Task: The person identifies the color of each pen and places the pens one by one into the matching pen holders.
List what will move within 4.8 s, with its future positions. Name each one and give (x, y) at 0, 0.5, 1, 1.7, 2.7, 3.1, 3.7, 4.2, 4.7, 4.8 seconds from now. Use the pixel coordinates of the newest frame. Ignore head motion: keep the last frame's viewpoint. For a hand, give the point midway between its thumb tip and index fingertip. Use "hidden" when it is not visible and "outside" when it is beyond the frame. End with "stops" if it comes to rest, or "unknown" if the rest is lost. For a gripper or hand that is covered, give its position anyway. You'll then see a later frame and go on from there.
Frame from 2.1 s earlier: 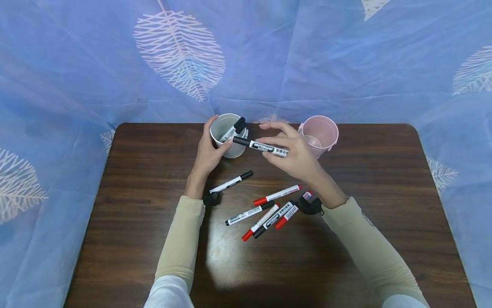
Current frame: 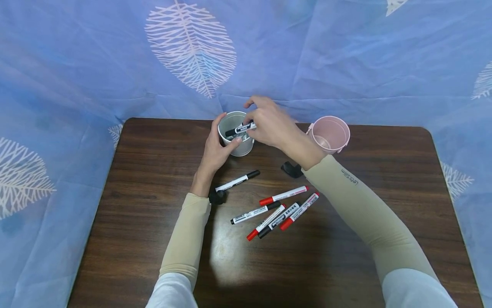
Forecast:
black-capped whiteboard marker: (242, 129) (232, 130) (234, 123) stops
right hand: (252, 127) (240, 122) (240, 123) (251, 130) (265, 145) (271, 154) (278, 167) (281, 179) (289, 194) (289, 198)

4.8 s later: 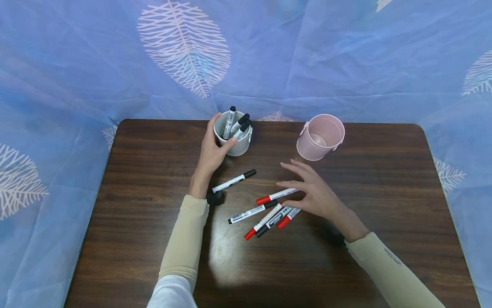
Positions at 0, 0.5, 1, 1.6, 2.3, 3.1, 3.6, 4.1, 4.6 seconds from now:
black-capped whiteboard marker: (275, 220) (275, 220) (275, 219) (275, 218) (278, 205) (271, 180) (269, 173) (265, 169) (268, 159)
right hand: (286, 196) (292, 207) (294, 209) (294, 209) (298, 202) (295, 178) (294, 170) (291, 165) (293, 157)

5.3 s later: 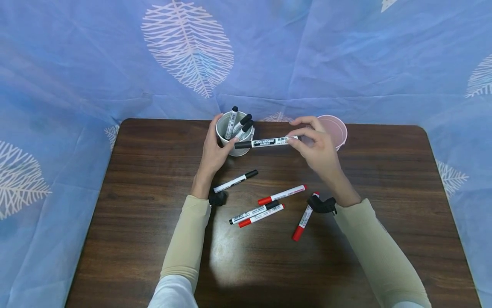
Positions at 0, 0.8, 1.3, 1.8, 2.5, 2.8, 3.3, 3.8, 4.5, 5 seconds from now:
black-capped whiteboard marker: (267, 142) (259, 128) (254, 125) (246, 124) (242, 135) stops
left hand: (236, 126) (236, 126) (236, 125) (237, 125) (237, 125) (236, 125) (230, 122) (224, 122) (219, 135) (218, 141)
right hand: (294, 140) (284, 123) (275, 120) (265, 117) (259, 112) (259, 115) (256, 119) (256, 120) (252, 122) (246, 123)

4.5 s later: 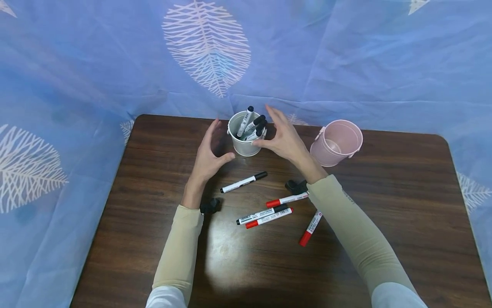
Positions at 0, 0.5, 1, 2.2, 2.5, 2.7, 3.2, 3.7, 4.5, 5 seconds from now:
left hand: (232, 135) (230, 141) (230, 147) (239, 178) (237, 182) (238, 184) (237, 187) (235, 187) (235, 184) (230, 179)
right hand: (265, 123) (258, 124) stops

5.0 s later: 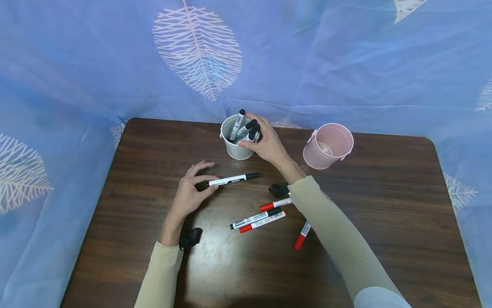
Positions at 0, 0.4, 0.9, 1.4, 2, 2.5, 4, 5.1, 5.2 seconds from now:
black-capped whiteboard marker: (233, 179) (228, 172) (224, 166) (222, 156) (208, 136) (213, 133) (231, 136) stops
left hand: (223, 183) (220, 177) (214, 172) (212, 164) (197, 140) (204, 135) (208, 145) (230, 181) (230, 182)

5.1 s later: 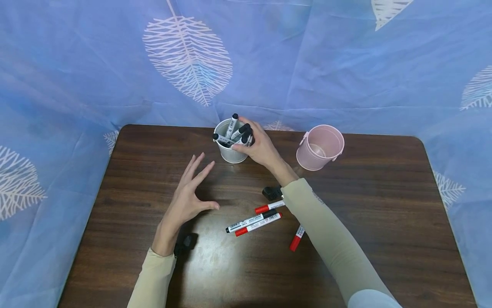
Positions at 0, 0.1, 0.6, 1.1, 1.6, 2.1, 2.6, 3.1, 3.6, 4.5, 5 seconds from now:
left hand: (223, 184) (223, 185) (226, 194) (227, 198) (229, 205) (233, 215) (237, 224) (243, 229) (242, 228) (239, 219) (239, 216)

